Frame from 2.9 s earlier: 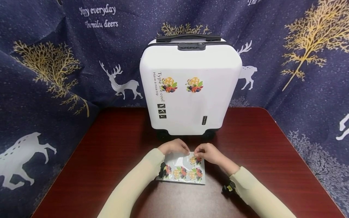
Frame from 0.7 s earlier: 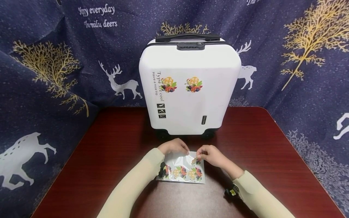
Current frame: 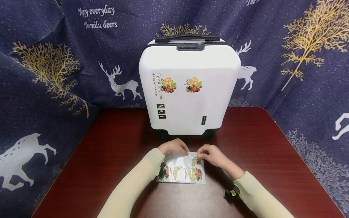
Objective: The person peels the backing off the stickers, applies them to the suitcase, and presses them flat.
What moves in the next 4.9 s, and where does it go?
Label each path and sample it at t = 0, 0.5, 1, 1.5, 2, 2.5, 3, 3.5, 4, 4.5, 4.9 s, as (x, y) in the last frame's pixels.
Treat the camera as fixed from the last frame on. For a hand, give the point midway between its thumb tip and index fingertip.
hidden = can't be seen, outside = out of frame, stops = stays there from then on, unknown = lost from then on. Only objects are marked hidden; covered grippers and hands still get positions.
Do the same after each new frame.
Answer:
colorful fruit sticker: (197, 160) (198, 159) (198, 159) (199, 157) (201, 150) (203, 146) (206, 139) (210, 130) (213, 121) (218, 113) (221, 108)
right hand: (197, 157) (199, 156) (199, 155) (201, 154) (205, 148) (208, 144) (211, 137) (215, 127) (220, 118) (227, 110) (229, 105)

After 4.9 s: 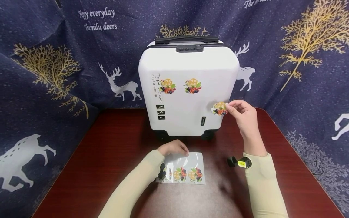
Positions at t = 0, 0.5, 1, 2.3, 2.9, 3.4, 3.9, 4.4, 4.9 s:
colorful fruit sticker: (220, 108) (222, 99) (222, 91) (221, 86) stops
right hand: (228, 105) (231, 95) (231, 88) (230, 82) stops

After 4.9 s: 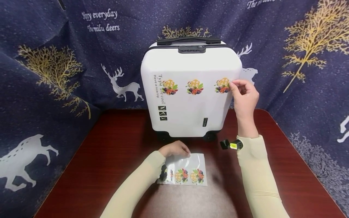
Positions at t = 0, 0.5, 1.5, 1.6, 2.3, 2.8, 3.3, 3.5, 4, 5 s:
glossy white sticker sheet: (183, 169) (182, 169) (183, 169) (183, 169) (183, 168) (183, 168) (184, 169) (183, 168) (185, 166) (189, 156)
left hand: (189, 156) (190, 156) (189, 156) (189, 156) (189, 156) (190, 156) (190, 156) (190, 156) (189, 153) (184, 141)
right hand: (231, 81) (232, 82) (232, 93) (231, 95) (224, 117) (220, 132) (216, 141) (217, 145) (219, 149) (211, 157)

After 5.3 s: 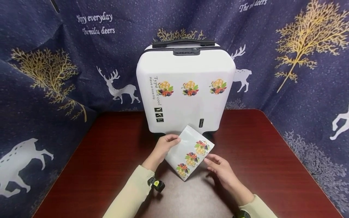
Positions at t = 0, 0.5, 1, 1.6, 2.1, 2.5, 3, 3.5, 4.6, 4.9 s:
glossy white sticker sheet: (188, 152) (191, 144) (195, 139) (197, 152) (196, 162) (195, 166) (193, 166) (189, 167) (184, 168) (184, 168)
left hand: (179, 140) (179, 137) (180, 138) (179, 140) (180, 143) (177, 149) (173, 151) (169, 153) (164, 155) (164, 155)
right hand: (205, 159) (206, 154) (209, 143) (205, 140) (197, 147) (192, 150) (189, 151) (185, 153) (171, 152) (167, 155)

